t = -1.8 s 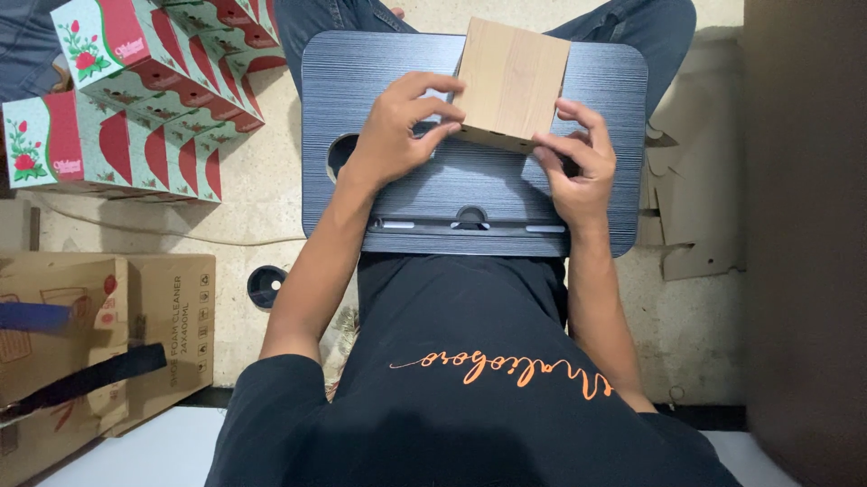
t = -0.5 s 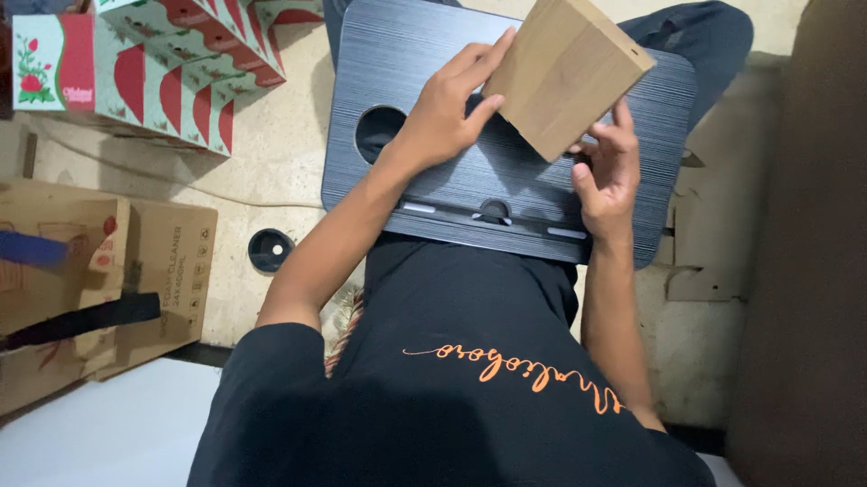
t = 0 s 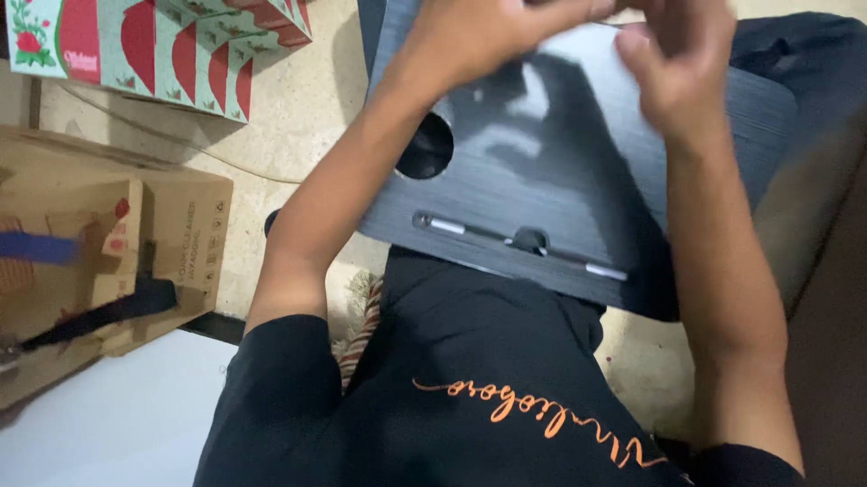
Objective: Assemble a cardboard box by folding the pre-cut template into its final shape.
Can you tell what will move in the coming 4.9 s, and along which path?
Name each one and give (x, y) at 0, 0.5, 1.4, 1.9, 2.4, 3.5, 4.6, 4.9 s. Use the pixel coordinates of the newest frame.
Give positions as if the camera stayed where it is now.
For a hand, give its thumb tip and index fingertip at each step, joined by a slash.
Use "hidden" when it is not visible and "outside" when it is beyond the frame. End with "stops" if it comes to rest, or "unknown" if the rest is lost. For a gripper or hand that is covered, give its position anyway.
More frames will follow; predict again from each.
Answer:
assembled wood-grain cardboard box: outside outside outside outside outside outside outside (6, 1)

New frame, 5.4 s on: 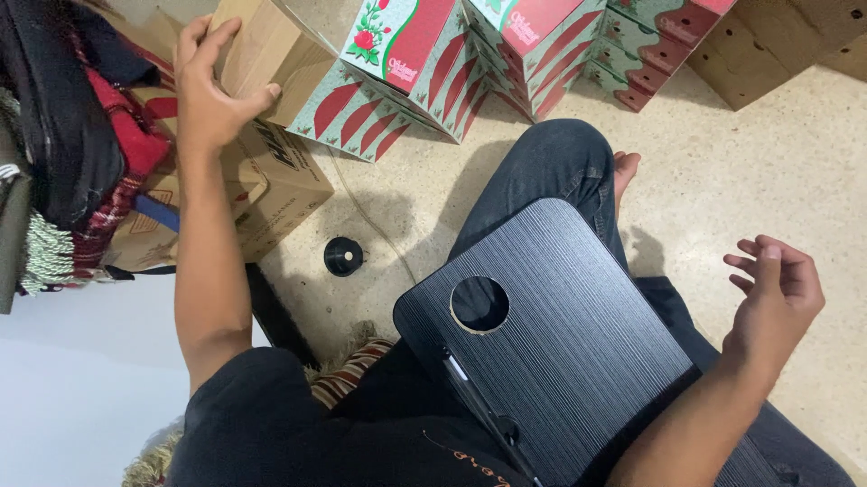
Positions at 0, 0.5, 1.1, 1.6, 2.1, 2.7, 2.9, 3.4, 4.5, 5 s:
left hand: (274, 87)/(237, 23) (270, 87)/(235, 23) (270, 87)/(235, 21) (271, 88)/(236, 22) (285, 89)/outside (782, 340)/(840, 318) (829, 317)/(854, 302) (800, 299)/(782, 273) (755, 355)/(732, 324) (747, 342)/(726, 313)
right hand: (771, 247)/(758, 245) (772, 248)/(758, 244) (771, 247)/(757, 245) (773, 248)/(759, 245) (773, 247)/(759, 243) (777, 240)/(766, 240) (774, 239)/(761, 238) (736, 267)/(730, 257) outside outside

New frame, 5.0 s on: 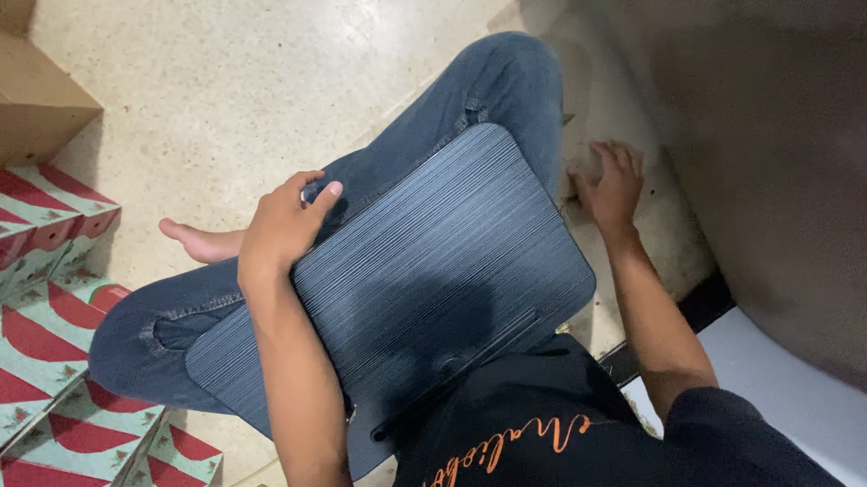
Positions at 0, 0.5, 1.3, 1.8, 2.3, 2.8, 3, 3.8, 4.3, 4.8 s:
pre-cut cardboard box template: (616, 183) (620, 191) (622, 173) (655, 108) (400, 320) (398, 309) (388, 301) (369, 276) (296, 278) (295, 284)
dark striped lap desk: (396, 298) (396, 298) (396, 298) (396, 298) (396, 298) (393, 305) (389, 283) (363, 256) stops
left hand: (337, 182)/(322, 178) (338, 183)/(323, 179) (340, 185)/(324, 182) (336, 188)/(326, 181) (223, 174)/(239, 151) (255, 299)/(257, 282) (248, 275)/(236, 260) (451, 316)/(393, 243) (392, 287)/(325, 226) (391, 294)/(338, 223)
right hand: (575, 168)/(593, 145) (590, 170)/(599, 153) (638, 149)/(633, 150) (720, 111)/(704, 115) (489, 363)/(483, 349) (522, 224)/(553, 166) (508, 213)/(539, 158) (453, 233)/(486, 163) (390, 253)/(394, 180) (429, 200)/(422, 139)

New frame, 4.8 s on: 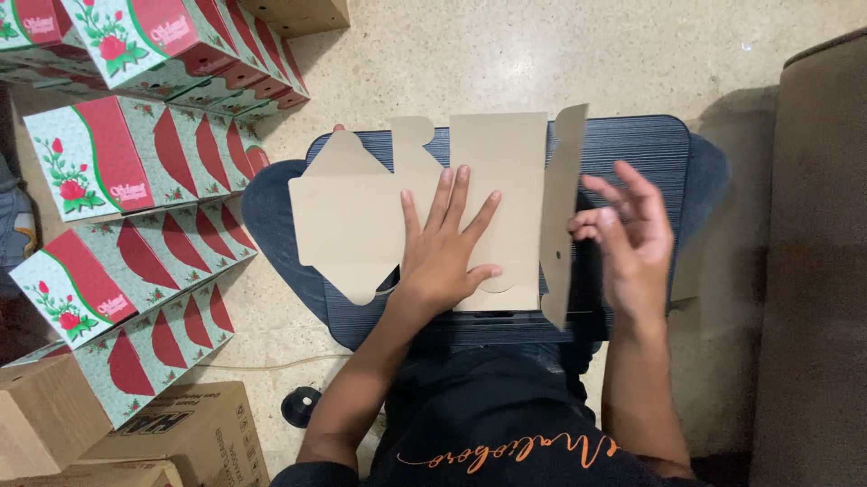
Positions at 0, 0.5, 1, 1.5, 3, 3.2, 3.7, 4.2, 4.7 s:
pre-cut cardboard box template: (440, 219) (437, 213) (435, 210) (429, 220) (429, 207) (429, 205) (429, 205) (431, 209) (434, 210)
left hand: (499, 274)/(498, 195) (456, 319)/(496, 229) (428, 299)/(481, 248) (490, 301)/(507, 235) (533, 265)/(514, 182) (534, 265)/(514, 181) (531, 263)/(515, 181) (534, 266)/(514, 186) (542, 260)/(526, 192)
right hand: (600, 212)/(618, 166) (522, 233)/(529, 198) (516, 242)/(522, 199) (512, 261)/(519, 208) (546, 174)/(554, 150) (544, 187)/(548, 161) (532, 236)/(540, 200) (546, 177)/(558, 147) (563, 171)/(569, 150)

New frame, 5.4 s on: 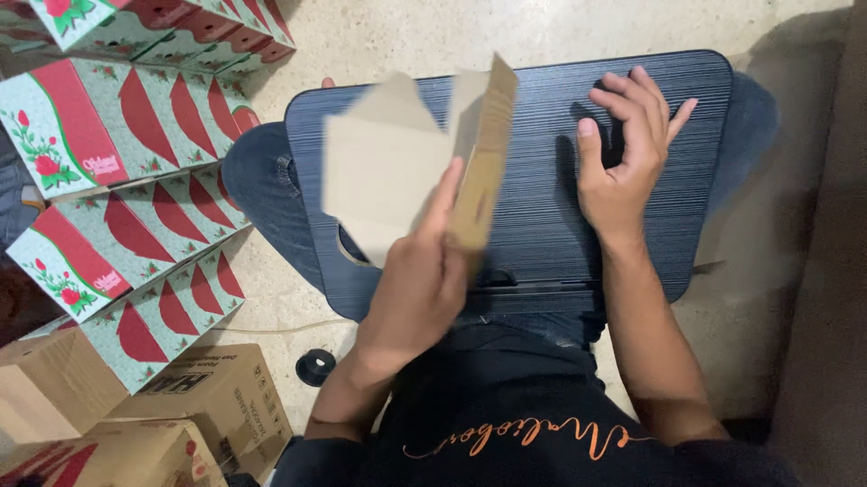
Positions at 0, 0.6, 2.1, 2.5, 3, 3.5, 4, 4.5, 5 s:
pre-cut cardboard box template: (427, 169) (486, 144) (485, 120) (491, 107) (478, 135) (471, 160) (473, 141) (474, 131) (474, 139)
left hand: (451, 249)/(455, 157) (444, 167)/(468, 135) (513, 187)/(512, 120) (519, 201)/(513, 108) (511, 215)/(502, 124) (501, 235)/(486, 145) (498, 228)/(487, 140) (496, 225)/(487, 136) (498, 232)/(497, 139)
right hand: (585, 118)/(585, 101) (565, 121)/(571, 106) (565, 122)/(566, 104) (524, 174)/(550, 94) (547, 140)/(551, 92) (516, 199)/(555, 103) (533, 165)/(556, 96) (531, 153)/(556, 90) (508, 197)/(576, 94)

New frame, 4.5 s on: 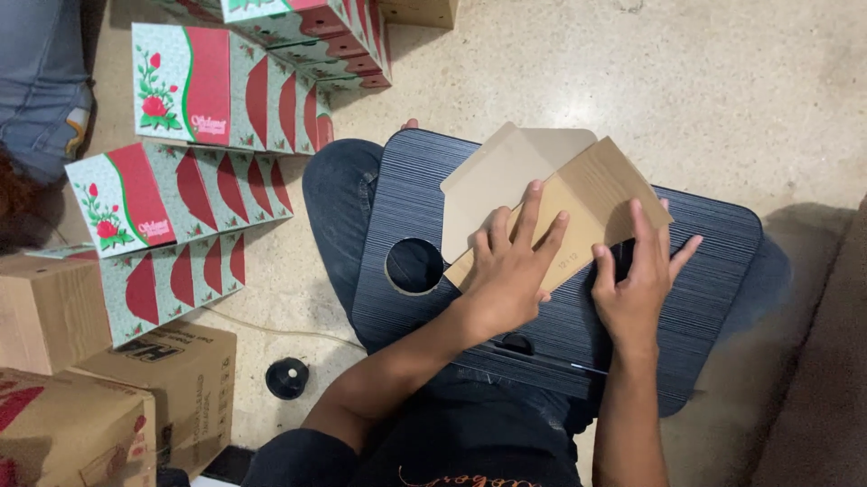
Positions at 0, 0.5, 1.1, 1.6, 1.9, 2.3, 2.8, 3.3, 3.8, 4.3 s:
pre-cut cardboard box template: (549, 210) (551, 217) (554, 200) (555, 197) (564, 208) (596, 241) (601, 254) (559, 217) (519, 222) (517, 224)
left hand: (542, 297)/(561, 217) (543, 304)/(570, 223) (554, 285)/(578, 217) (557, 281)/(582, 216) (554, 275)/(583, 201) (559, 273)/(602, 246) (540, 284)/(531, 319) (453, 220)/(480, 239) (518, 240)/(488, 177) (532, 267)/(506, 190)
right hand: (592, 244)/(633, 201) (563, 275)/(656, 210) (586, 253)/(676, 209) (597, 251)/(692, 213) (605, 256)/(730, 228) (783, 348)/(774, 240) (705, 326)/(701, 264) (674, 359)/(688, 248) (526, 309)/(533, 263) (520, 349)/(533, 282)

